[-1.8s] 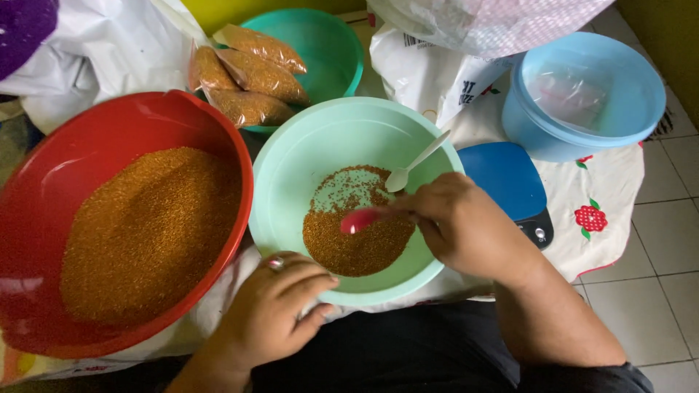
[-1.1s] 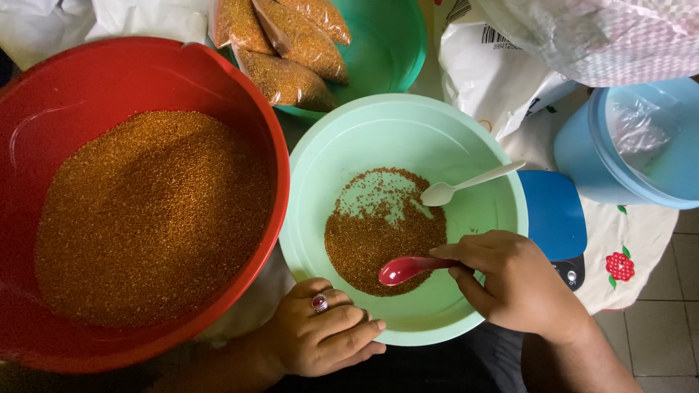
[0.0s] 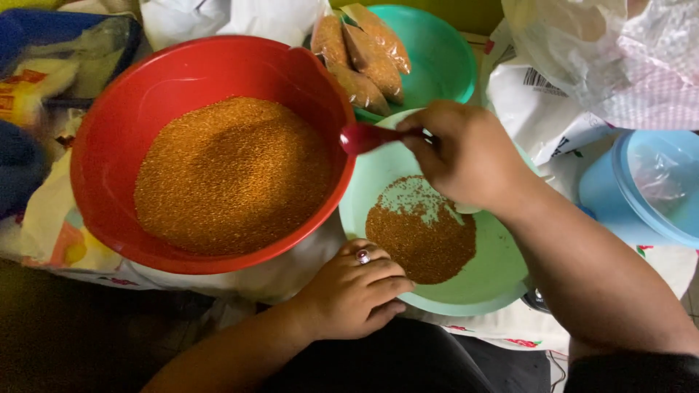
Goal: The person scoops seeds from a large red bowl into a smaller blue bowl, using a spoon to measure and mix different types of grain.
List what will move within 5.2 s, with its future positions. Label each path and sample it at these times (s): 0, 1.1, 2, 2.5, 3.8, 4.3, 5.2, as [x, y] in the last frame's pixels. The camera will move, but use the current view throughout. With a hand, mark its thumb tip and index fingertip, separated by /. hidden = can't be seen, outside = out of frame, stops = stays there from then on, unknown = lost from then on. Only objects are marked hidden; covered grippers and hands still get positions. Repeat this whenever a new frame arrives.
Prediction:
small dark red spoon: [377, 136] [328, 158] stops
large cream spoon with pink handle: hidden outside [456, 153] [290, 100] [238, 112] [259, 117] [290, 158]
left hand: [404, 304]/[407, 287] outside [377, 163]/[383, 131] [160, 170]/[158, 138] [137, 160]/[141, 136] [141, 162]/[141, 137] [154, 182]/[146, 157]
right hand: [407, 137]/[396, 130] [521, 287]/[507, 267] [493, 206]/[471, 177] [314, 103]/[331, 103] [276, 120]/[264, 117] [292, 140]/[276, 114] [303, 147]/[332, 154]

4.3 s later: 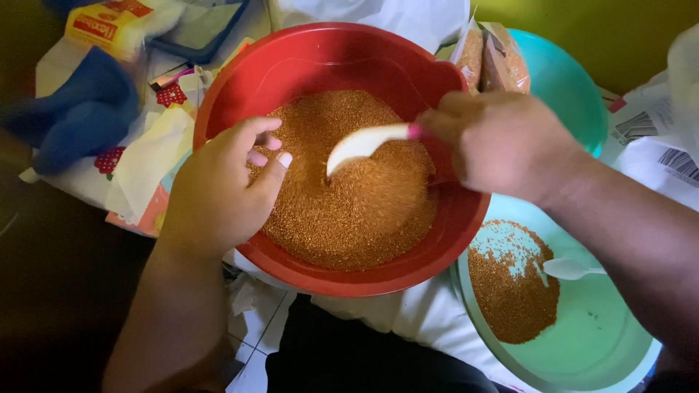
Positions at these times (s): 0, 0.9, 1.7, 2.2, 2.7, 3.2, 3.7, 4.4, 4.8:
large cream spoon with pink handle: [399, 132] [421, 184] [408, 170] [409, 161] [446, 149] [443, 160] [449, 163] [622, 258] [690, 247]
left hand: [281, 156]/[279, 125] [292, 184]/[288, 152] [282, 178]/[286, 153] [280, 180]/[284, 152] [286, 179]/[285, 152] [285, 181]/[283, 152] [286, 180]/[284, 150] [261, 168]/[258, 138] [272, 171]/[272, 146]
right hand: [430, 166]/[418, 133] [442, 179]/[471, 194] [419, 181]/[434, 189] [427, 154]/[464, 165] [470, 140]/[479, 156] [467, 151]/[472, 163] [474, 150]/[484, 171] [661, 267]/[637, 272] outside

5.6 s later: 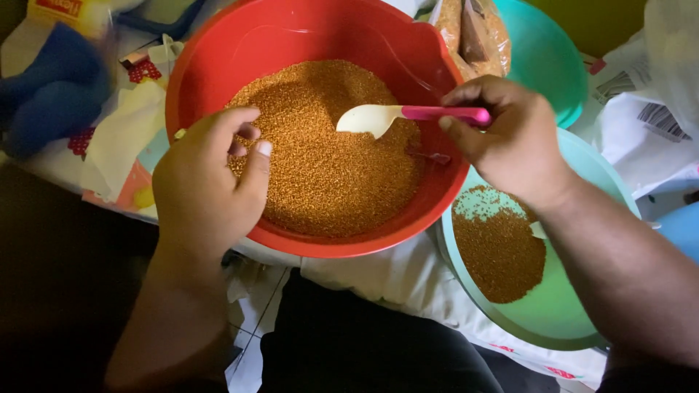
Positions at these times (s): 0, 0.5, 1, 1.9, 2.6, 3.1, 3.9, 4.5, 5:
large cream spoon with pink handle: [406, 111] [404, 174] [425, 163] [442, 147] [616, 207] [678, 249] [579, 252] [583, 159] [385, 157]
left hand: [260, 146]/[255, 112] [264, 148]/[258, 117] [264, 149]/[257, 116] [264, 149]/[257, 116] [246, 146]/[241, 115] [242, 142]/[237, 114] [254, 126]/[244, 121] [253, 138]/[249, 113] [261, 148]/[250, 115]
right hand: [445, 122]/[447, 108] [436, 162]/[430, 175] [469, 128]/[457, 141] [498, 105]/[494, 115] [677, 199]/outside outside [616, 288]/[605, 277] [672, 194]/[649, 181] [400, 160]/[388, 164]

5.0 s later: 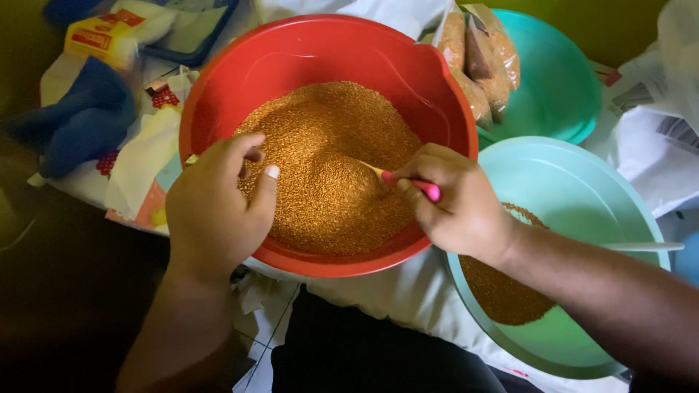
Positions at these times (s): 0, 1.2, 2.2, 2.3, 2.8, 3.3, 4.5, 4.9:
large cream spoon with pink handle: [388, 177] [448, 162] [479, 167] [481, 168] [626, 217] [697, 258] [362, 157] [383, 196]
left hand: [269, 169]/[259, 138] [273, 167]/[262, 137] [273, 167]/[262, 136] [273, 168]/[260, 135] [266, 166]/[258, 139] [252, 159]/[244, 126] [274, 166]/[262, 135] [274, 167]/[262, 135]
right hand: [403, 180]/[391, 184] [508, 134]/[506, 137] [545, 138]/[526, 144] [549, 140]/[533, 143] outside outside [382, 145]/[382, 159] [413, 174]/[405, 187]

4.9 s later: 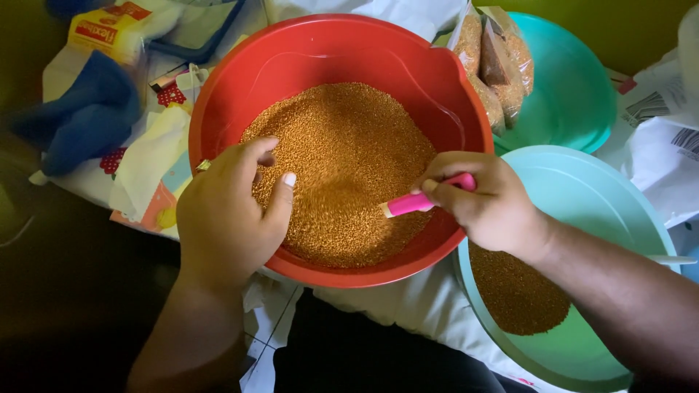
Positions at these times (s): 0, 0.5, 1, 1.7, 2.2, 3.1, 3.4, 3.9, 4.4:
large cream spoon with pink handle: [395, 206] [424, 179] [459, 182] [471, 192] [467, 183] [640, 234] [664, 281] [663, 322] [656, 321]
left hand: [285, 176]/[273, 142] [283, 174]/[274, 143] [282, 177]/[272, 144] [285, 175]/[271, 141] [286, 176]/[273, 141] [275, 172]/[267, 140] [263, 163]/[250, 135] [261, 160]/[250, 135] [263, 166]/[251, 140]
right hand: [427, 185]/[418, 198] [477, 138]/[461, 151] [521, 147]/[507, 152] [533, 157]/[513, 166] [528, 148]/[513, 156] outside outside/[697, 304] [690, 385]/[678, 361] [695, 384]/[682, 361]

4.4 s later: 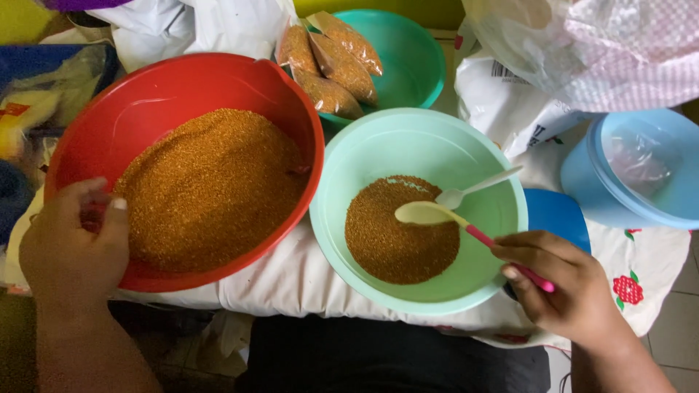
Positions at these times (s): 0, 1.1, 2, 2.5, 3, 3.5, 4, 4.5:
large cream spoon with pink handle: [470, 228] [243, 98] [236, 204] [263, 169] [304, 175] [303, 172] [305, 160] [451, 166]
right hand: [506, 270]/[496, 255] [257, 97]/[252, 97] [254, 173]/[255, 190] [291, 123]/[284, 137] [336, 136]/[328, 147] [336, 131]/[327, 144] [344, 118]/[334, 126] [501, 135]/[516, 154]

